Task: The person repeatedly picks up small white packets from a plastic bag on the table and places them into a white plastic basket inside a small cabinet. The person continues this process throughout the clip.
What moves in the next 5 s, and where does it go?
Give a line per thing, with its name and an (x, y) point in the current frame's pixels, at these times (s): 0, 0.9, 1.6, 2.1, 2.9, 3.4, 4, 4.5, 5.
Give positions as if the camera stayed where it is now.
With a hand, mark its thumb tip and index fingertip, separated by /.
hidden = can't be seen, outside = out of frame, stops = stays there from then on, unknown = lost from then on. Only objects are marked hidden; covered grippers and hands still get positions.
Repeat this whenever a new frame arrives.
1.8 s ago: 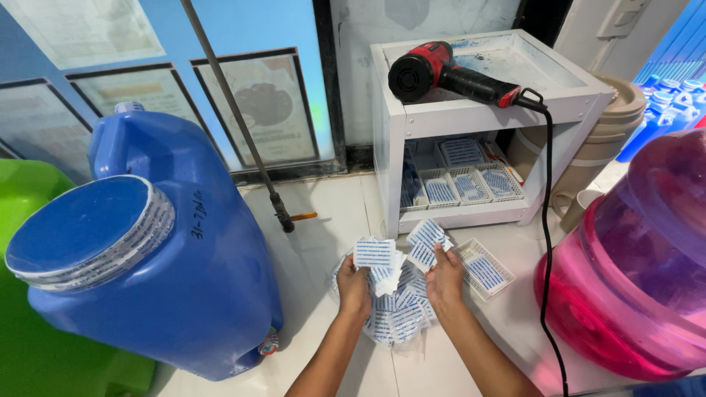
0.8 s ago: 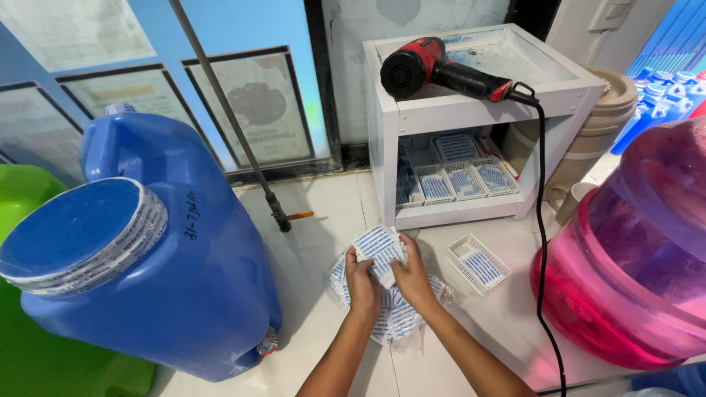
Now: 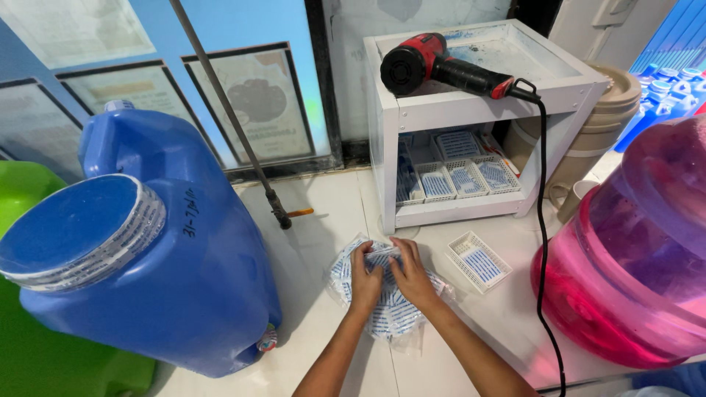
stack of white packets with blue print: (382, 256) (389, 246) (392, 263) (402, 265) (395, 260) (402, 257) (404, 259) (396, 266) (392, 260)
left hand: (378, 266)/(371, 242) (389, 240)/(377, 238) (378, 268)/(379, 239) (388, 291)/(388, 247) (383, 264)/(364, 240) (392, 260)/(387, 243) (389, 273)/(397, 260) (387, 271)/(379, 244) (403, 261)/(382, 244)
right hand: (392, 265)/(394, 239) (401, 262)/(398, 240) (408, 249)/(406, 243) (420, 268)/(418, 251) (407, 250)/(400, 247) (416, 246)/(411, 242) (418, 247)/(414, 240) (416, 252)/(411, 250) (410, 272)/(403, 257)

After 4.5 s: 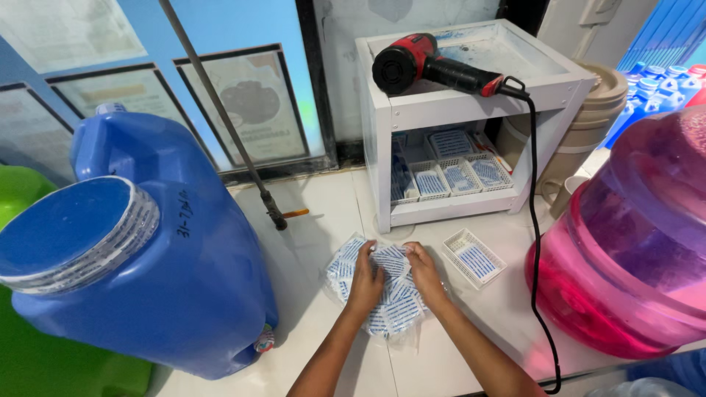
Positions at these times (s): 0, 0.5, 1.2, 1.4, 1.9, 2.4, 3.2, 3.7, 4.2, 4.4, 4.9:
stack of white packets with blue print: (390, 261) (385, 255) (390, 261) (389, 261) (392, 257) (403, 250) (428, 177) stops
left hand: (381, 267)/(373, 240) (397, 257)/(376, 241) (378, 245)/(377, 250) (374, 247)/(377, 249) (385, 262)/(390, 247) (388, 253)/(384, 227) (375, 240)/(371, 220) (363, 243)/(357, 224) (382, 266)/(388, 261) (377, 297)/(377, 297) (397, 302)/(381, 277)
right hand: (410, 248)/(405, 246) (404, 267)/(397, 253) (402, 264)/(396, 245) (402, 264)/(396, 246) (401, 267)/(396, 248) (413, 251)/(409, 241) (434, 187)/(427, 183) (441, 179)/(431, 181) (419, 295)/(414, 293) (410, 282)/(403, 265) (397, 284)/(396, 274)

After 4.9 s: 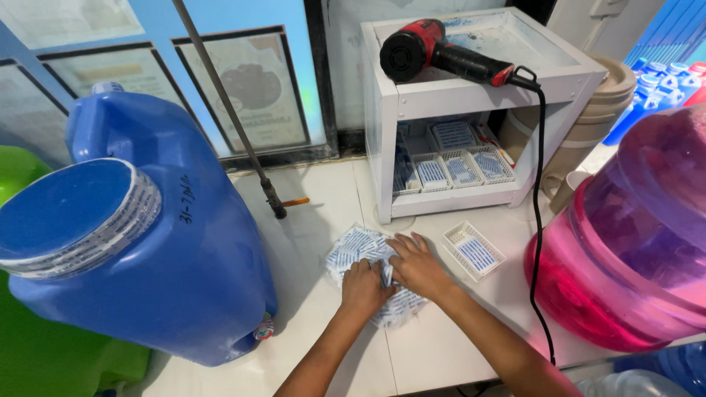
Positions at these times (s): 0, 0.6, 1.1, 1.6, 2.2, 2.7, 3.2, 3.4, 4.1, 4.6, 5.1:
stack of white packets with blue print: hidden hidden hidden hidden hidden (353, 272) (354, 268) (351, 261) (380, 250) (370, 237) (370, 246)
left hand: (394, 292)/(378, 267) (389, 277)/(388, 270) (365, 256)/(364, 259) (360, 268)/(350, 262) (361, 274)/(356, 268) (346, 277)/(346, 264) (347, 273)/(349, 265) (346, 261)/(348, 253) (374, 249)/(372, 238) (367, 245)/(350, 229) (361, 226)/(337, 232)
right hand: (394, 274)/(394, 264) (403, 273)/(404, 268) (403, 295)/(409, 272) (386, 278)/(417, 254) (392, 290)/(398, 267) (382, 302)/(387, 295) (406, 305)/(404, 299) (396, 269)/(398, 270) (400, 235)/(394, 226) (387, 253)/(389, 225) (375, 256)/(373, 231)

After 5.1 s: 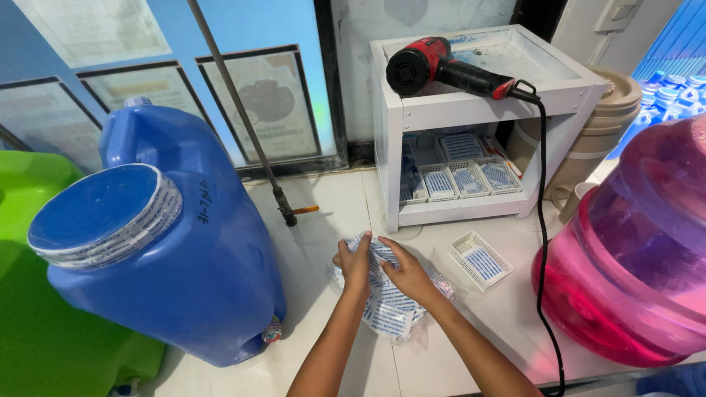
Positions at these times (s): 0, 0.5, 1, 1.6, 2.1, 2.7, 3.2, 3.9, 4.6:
stack of white packets with blue print: (376, 254) (373, 249) (377, 253) (376, 254) (373, 253) (377, 251) (384, 240) (434, 242) (456, 212)
left hand: (368, 234)/(345, 239) (365, 245)/(343, 236) (362, 239)/(356, 245) (371, 229)/(348, 240) (352, 235)/(353, 240) (356, 235)/(356, 239) (380, 229)/(374, 228) (423, 220)/(422, 231) (435, 190)/(446, 199)
right hand: (381, 263)/(380, 238) (394, 268)/(393, 248) (383, 247)/(385, 231) (381, 240)/(380, 239) (384, 242)/(379, 242) (389, 263)/(393, 228) (393, 247)/(391, 225) (450, 238)/(442, 237) (470, 211)/(479, 192)

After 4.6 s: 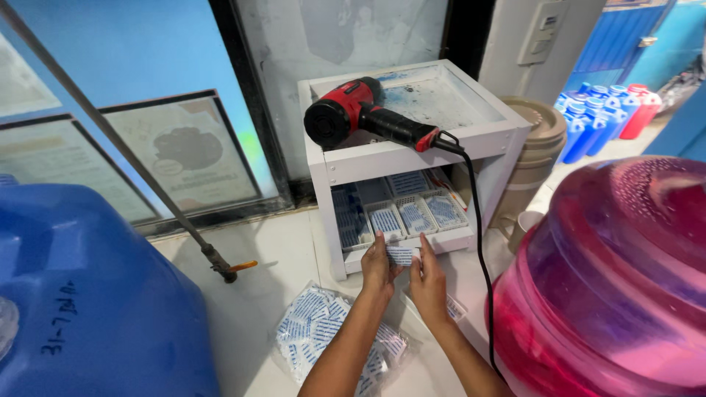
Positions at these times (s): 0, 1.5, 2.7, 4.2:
stack of white packets with blue print: (403, 255) (375, 228) stops
stack of white packets with blue print: hidden hidden (351, 330) (336, 317)
left hand: (379, 233)/(391, 241) (324, 352)/(330, 347) (333, 350)/(318, 331) (315, 319)/(330, 324)
right hand: (414, 257)/(422, 236) (350, 378)/(350, 371) (354, 332)/(360, 323) (355, 314)/(346, 310)

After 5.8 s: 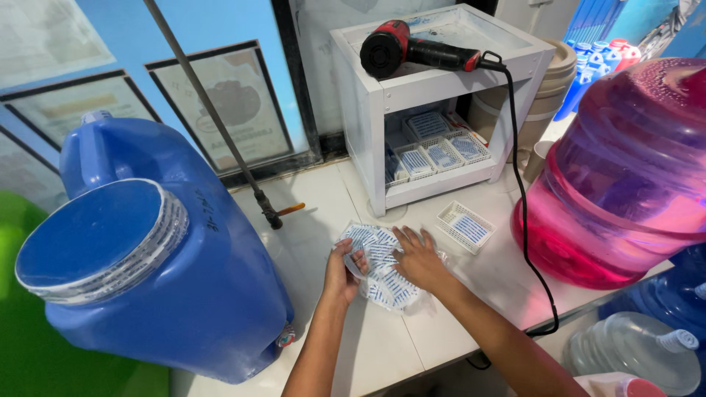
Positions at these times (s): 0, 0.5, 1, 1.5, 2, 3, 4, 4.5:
stack of white packets with blue print: (354, 265) (358, 269) (358, 262) (360, 264) (355, 258) (384, 245) (385, 240) (405, 227)
left hand: (348, 245)/(350, 238) (354, 261)/(337, 245) (359, 255)/(353, 247) (365, 260)/(356, 249) (358, 256)/(353, 250) (388, 222)/(355, 219) (378, 214)/(373, 216) (394, 206)/(394, 208)
right hand: (396, 270)/(393, 250) (393, 259)/(390, 250) (399, 274)/(402, 247) (407, 254)/(405, 252) (403, 266)/(406, 262) (395, 257)/(387, 254) (392, 259)/(390, 227) (414, 235)/(416, 212)

